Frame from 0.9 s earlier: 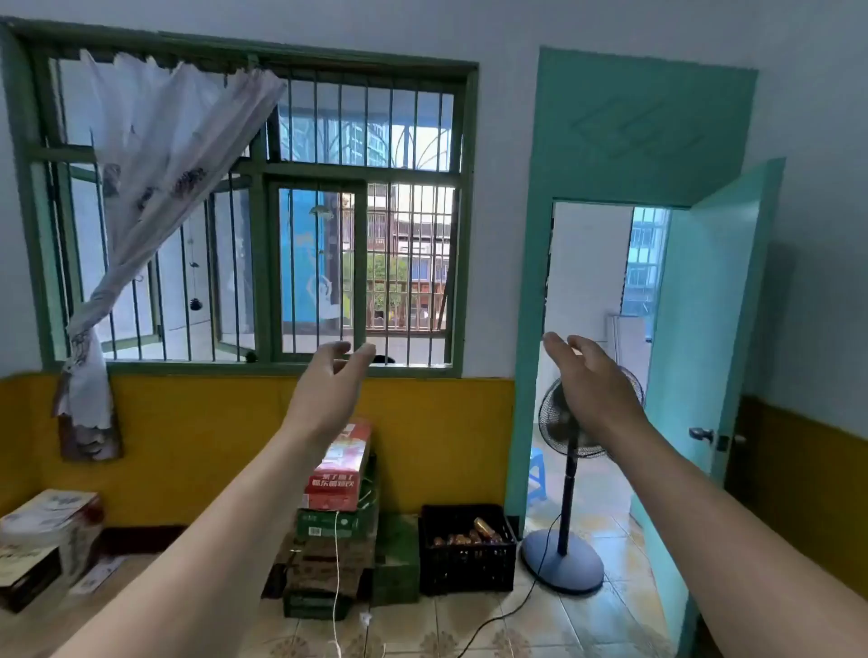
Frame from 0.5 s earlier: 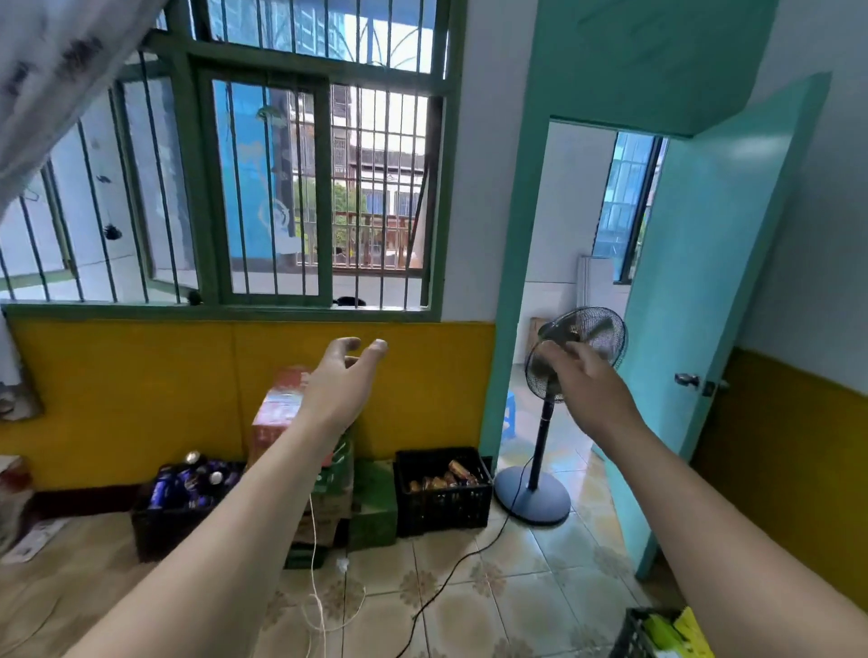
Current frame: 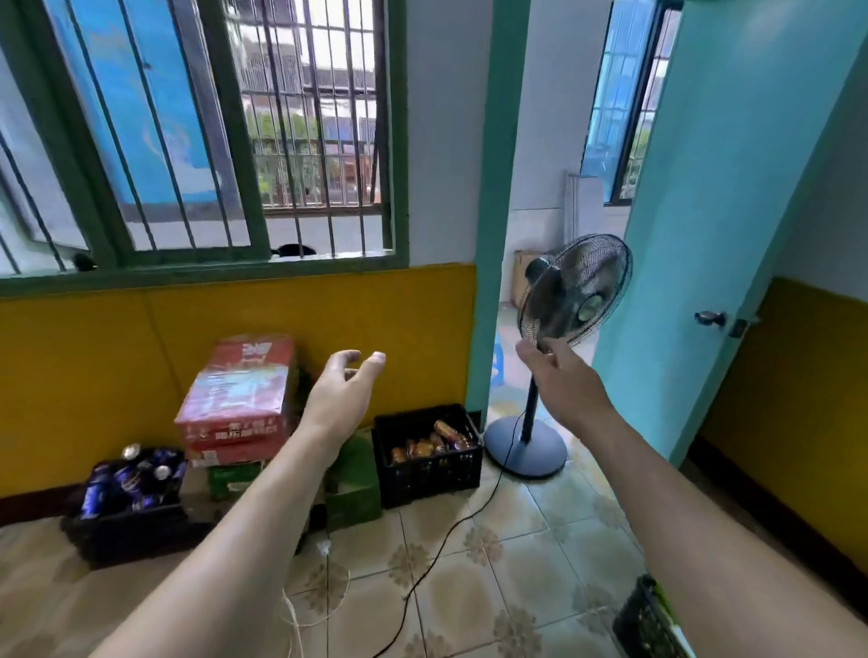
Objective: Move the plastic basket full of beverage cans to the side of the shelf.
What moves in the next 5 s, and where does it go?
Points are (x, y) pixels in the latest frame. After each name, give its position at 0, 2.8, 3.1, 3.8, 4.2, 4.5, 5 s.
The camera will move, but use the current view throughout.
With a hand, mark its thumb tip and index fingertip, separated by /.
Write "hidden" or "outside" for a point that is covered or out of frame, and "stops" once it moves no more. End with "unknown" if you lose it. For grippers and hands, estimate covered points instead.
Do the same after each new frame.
black plastic basket: (426, 454) (428, 453) (434, 449) (430, 392) (417, 387) (414, 410) (407, 504)
right hand: (523, 340)/(535, 341) (458, 410)/(462, 422) (464, 405)/(466, 415) (467, 334)/(466, 348) (445, 321)/(446, 334) (408, 324)/(414, 350) (338, 404)/(354, 421)

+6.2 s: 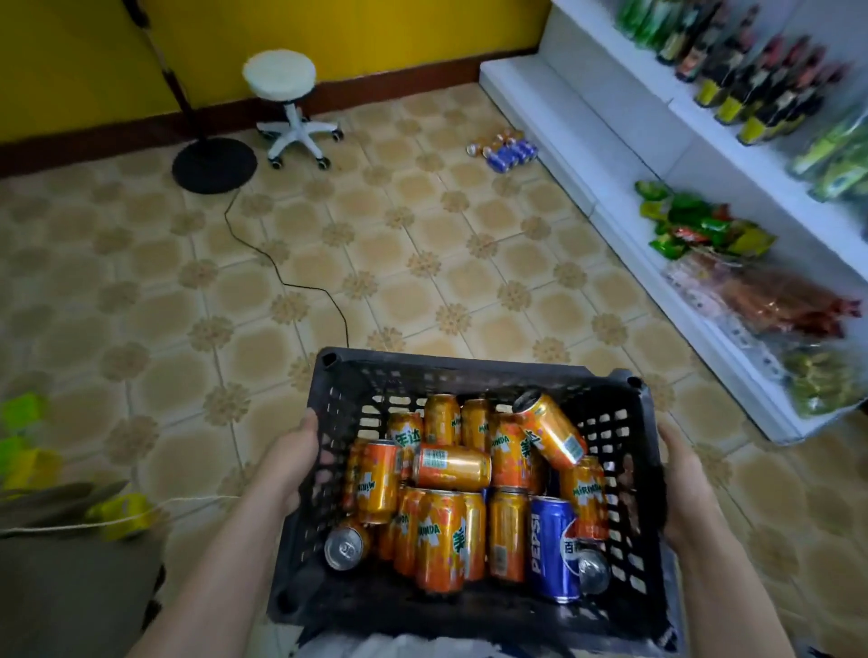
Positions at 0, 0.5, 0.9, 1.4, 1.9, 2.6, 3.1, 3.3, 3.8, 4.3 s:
black plastic basket: (477, 499) (448, 251) (464, 144) (435, 29) outside outside (477, 22) (475, 49) (476, 72) (478, 74)
left hand: (313, 407)/(334, 441) (315, 172)/(333, 210) (356, 102)/(369, 133) outside/(363, 29) outside outside outside/(462, 6) (469, 20)/(462, 32) (472, 44)/(466, 55) (474, 47)/(468, 56)
right hand: (655, 422)/(614, 447) (602, 191)/(577, 224) (569, 89)/(551, 116) outside outside outside (508, 35)/(502, 39) (503, 61)/(499, 68) (504, 82)/(500, 93) (508, 85)/(504, 94)

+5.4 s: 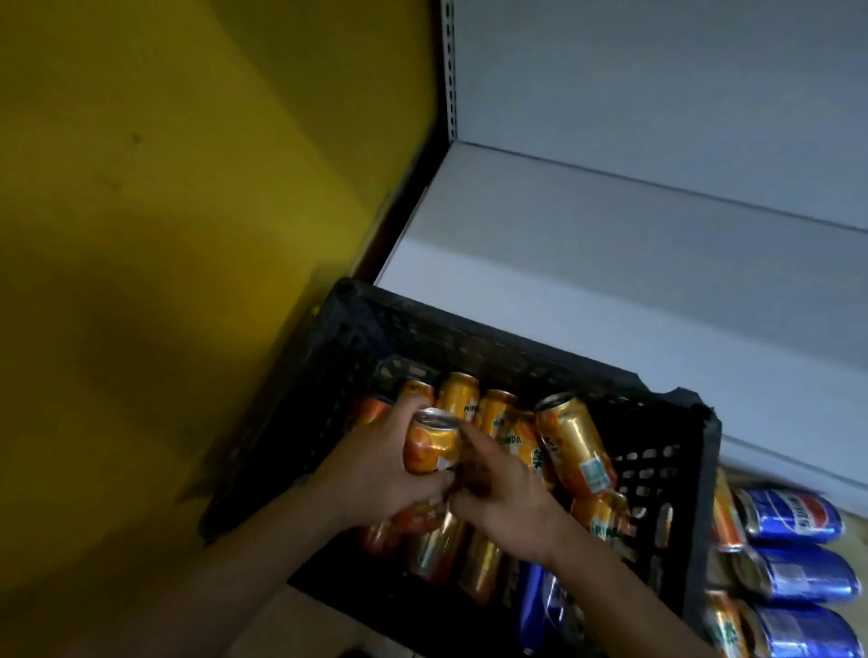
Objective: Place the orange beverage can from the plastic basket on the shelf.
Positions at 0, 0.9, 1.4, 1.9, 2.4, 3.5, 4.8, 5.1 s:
orange Mirinda can: (430, 454) outside outside outside outside stops
orange Mirinda can: (575, 444) hidden hidden hidden hidden (571, 437) outside outside
left hand: (457, 477)/(441, 399) outside outside outside outside (562, 445)/(545, 412) outside outside

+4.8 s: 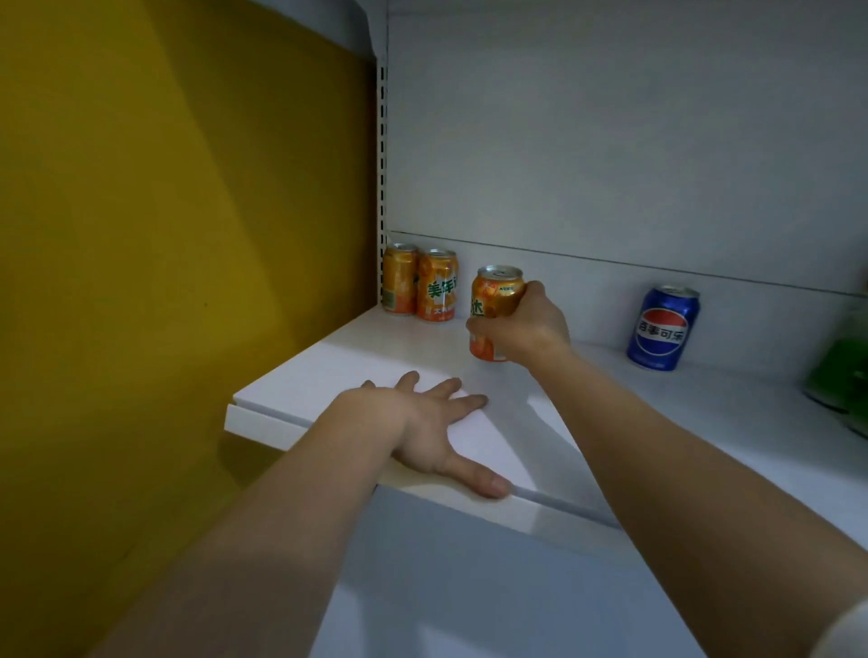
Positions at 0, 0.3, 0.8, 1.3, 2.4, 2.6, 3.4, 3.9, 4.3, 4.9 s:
orange Mirinda can: (495, 313) (478, 291) stops
orange Mirinda can: hidden hidden hidden hidden outside outside (540, 529) (525, 315) (516, 300) (518, 300)
left hand: (506, 483)/(485, 391) (499, 480)/(486, 386) (497, 482)/(485, 387) (501, 452)/(465, 418) outside outside (469, 447)/(495, 528) (536, 442)/(493, 388) (537, 445)/(497, 376) (534, 432)/(491, 398)
right hand: (469, 318)/(511, 297) (455, 292)/(497, 278) (457, 301)/(493, 287) (499, 331)/(493, 340) outside outside (512, 584)/(559, 443) (505, 334)/(543, 304) (499, 312)/(534, 293) (528, 323)/(525, 337)

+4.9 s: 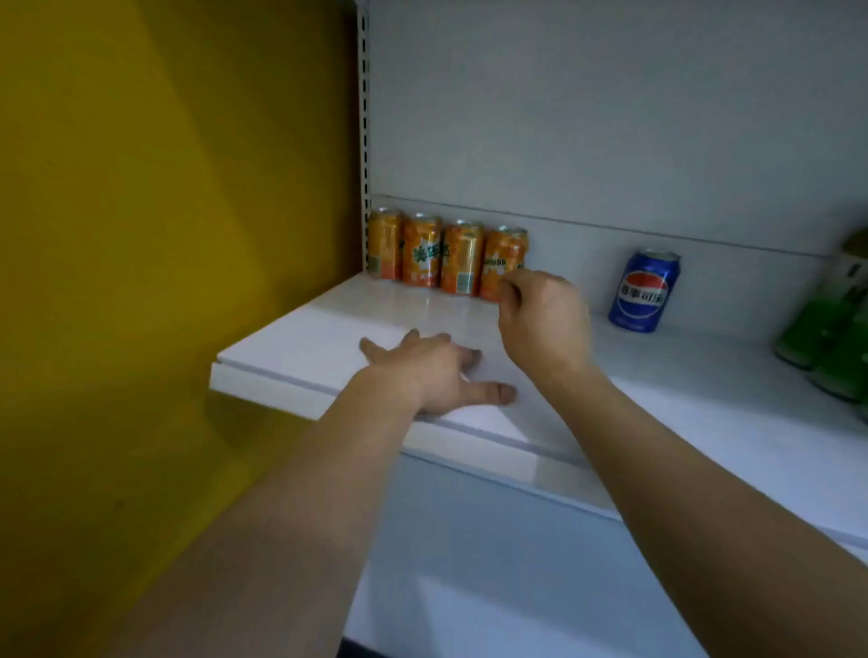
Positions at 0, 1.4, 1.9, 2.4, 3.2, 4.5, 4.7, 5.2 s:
blue Pepsi can: hidden outside (781, 428) (723, 300) (699, 297) hidden hidden (691, 300)
left hand: (517, 388)/(476, 358) outside (673, 423)/(650, 400) (695, 448)/(643, 389) (693, 445)/(639, 385) outside outside outside
right hand: (513, 282)/(510, 297) outside (780, 421)/(851, 358) (708, 284)/(752, 273) (706, 308)/(723, 305) outside outside outside

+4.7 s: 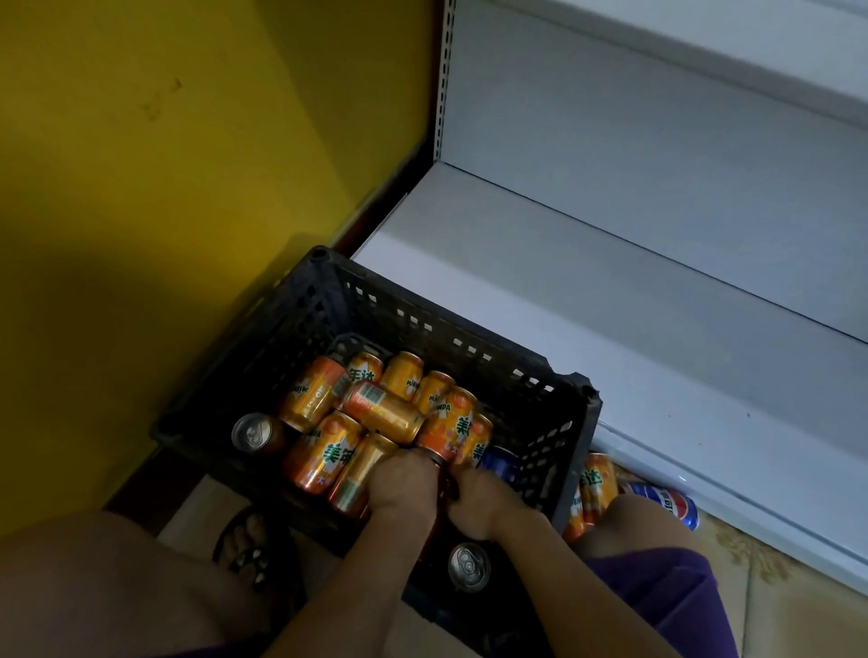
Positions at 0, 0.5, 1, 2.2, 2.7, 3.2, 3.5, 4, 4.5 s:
orange Mirinda can: (437, 491) (429, 454) (653, 146) outside outside stops
orange Mirinda can: (448, 423) (448, 423) (448, 423) (448, 423) (448, 423) (448, 423) (448, 423) (458, 400) (616, 259)
left hand: (416, 474)/(413, 460) (449, 468)/(423, 430) outside outside outside (555, 209)/(545, 233) (443, 414)/(440, 413) (433, 410)/(443, 392) (625, 256)/(597, 229)
right hand: (445, 497)/(444, 486) (435, 499)/(437, 426) (617, 171)/(701, 98) outside outside (733, 61)/(725, 34) (477, 392)/(480, 380) (442, 396)/(467, 416) (532, 298)/(587, 252)

